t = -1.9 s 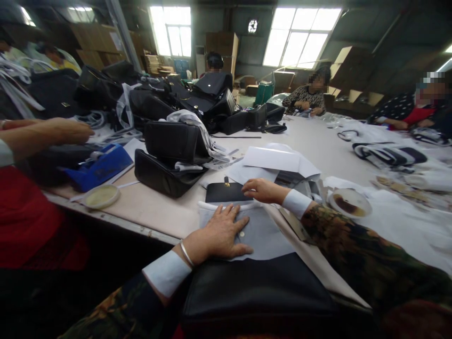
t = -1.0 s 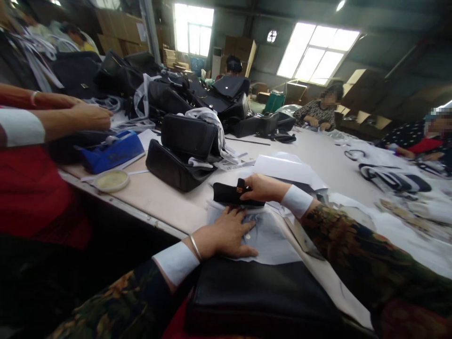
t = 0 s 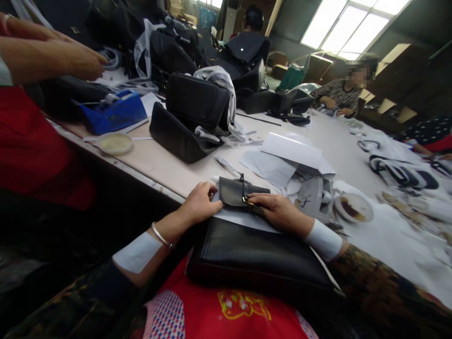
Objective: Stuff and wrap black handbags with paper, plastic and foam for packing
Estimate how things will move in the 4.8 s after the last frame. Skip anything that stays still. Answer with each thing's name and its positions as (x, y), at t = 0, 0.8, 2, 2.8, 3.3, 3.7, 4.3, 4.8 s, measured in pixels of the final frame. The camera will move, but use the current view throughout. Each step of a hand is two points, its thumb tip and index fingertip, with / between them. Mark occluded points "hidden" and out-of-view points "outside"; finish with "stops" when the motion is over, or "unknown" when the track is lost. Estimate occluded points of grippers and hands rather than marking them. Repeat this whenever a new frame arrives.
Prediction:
right hand: (255, 209)/(246, 204) (257, 208)/(251, 206) (252, 219)/(249, 219) (252, 222)/(252, 223) (254, 227)/(253, 230) (251, 224)/(252, 227) (253, 230)/(250, 230) (262, 220)/(251, 216)

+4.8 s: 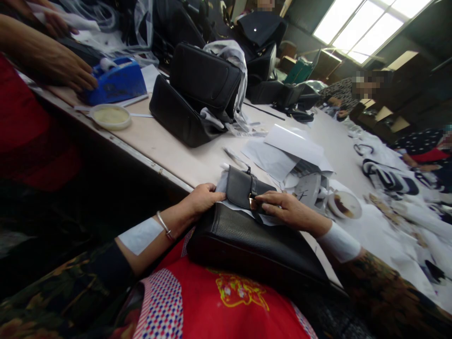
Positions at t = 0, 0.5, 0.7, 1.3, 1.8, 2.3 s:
right hand: (264, 208)/(252, 203) (265, 214)/(251, 199) (261, 216)/(249, 196) (260, 196)/(262, 203) (256, 202)/(256, 205) (260, 208)/(253, 208)

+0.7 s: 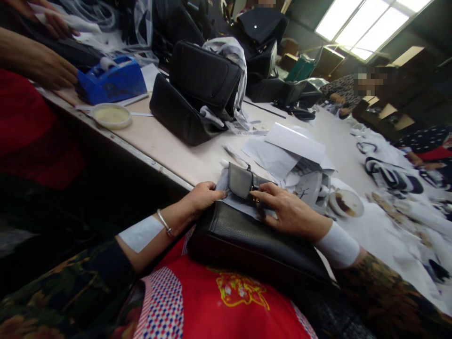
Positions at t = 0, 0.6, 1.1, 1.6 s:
right hand: (261, 214)/(248, 195) (260, 195)/(262, 202) (256, 200)/(256, 204) (260, 206)/(253, 207)

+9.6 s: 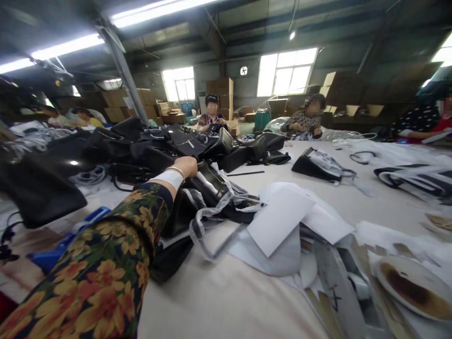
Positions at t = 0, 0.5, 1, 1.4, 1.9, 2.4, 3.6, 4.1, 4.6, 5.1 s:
black handbag with gold zipper and wrapped straps: (200, 190) (175, 164) hidden outside outside outside hidden hidden hidden hidden
left hand: (200, 173)/(194, 168) (165, 108)/(145, 98) unknown

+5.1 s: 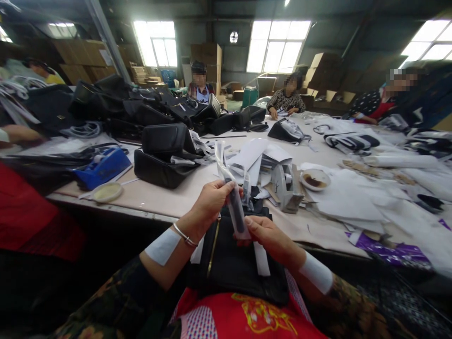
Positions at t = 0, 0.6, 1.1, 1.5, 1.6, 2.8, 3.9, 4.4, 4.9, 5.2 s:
black handbag with gold zipper and wrapped straps: (233, 252) (241, 258) (236, 250) (236, 248) (236, 248) (241, 247) (241, 243) (241, 245) (239, 246) (242, 242)
left hand: (237, 181)/(238, 187) (248, 188)/(251, 196) (228, 133)/(231, 129) unknown
right hand: (247, 216)/(238, 233) (245, 216)/(245, 228) (281, 282)/(291, 303) (295, 289)/(301, 311) (289, 279)/(296, 300) (241, 221)/(242, 230) (244, 224)/(244, 234) (242, 236)/(242, 243) (242, 243)/(239, 249) (244, 231)/(241, 239)

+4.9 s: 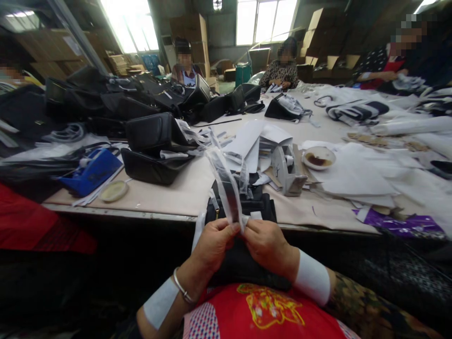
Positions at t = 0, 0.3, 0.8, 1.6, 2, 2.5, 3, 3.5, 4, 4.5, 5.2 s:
black handbag with gold zipper and wrapped straps: (240, 240) (242, 236) (241, 220) (240, 236) (240, 235) (241, 235) (240, 234) (241, 234) (241, 235) (241, 235) (235, 233)
left hand: (240, 223)/(238, 231) (247, 230)/(249, 234) (240, 223)/(236, 227) (246, 240)/(247, 234) (234, 224)/(233, 228) (239, 238)/(239, 244) (236, 230)/(233, 237) (236, 241)/(237, 247) (236, 238)/(234, 247) (232, 215)/(229, 226) (204, 232)/(203, 233)
right hand: (243, 236)/(241, 242) (242, 225)/(241, 233) (243, 233)/(245, 234) (238, 228)/(239, 236) (237, 236)/(237, 239) (234, 234)/(234, 240) (237, 251)/(239, 248) (233, 245)/(235, 250) (239, 219)/(245, 234) (230, 228)/(233, 235) (224, 226)/(231, 234)

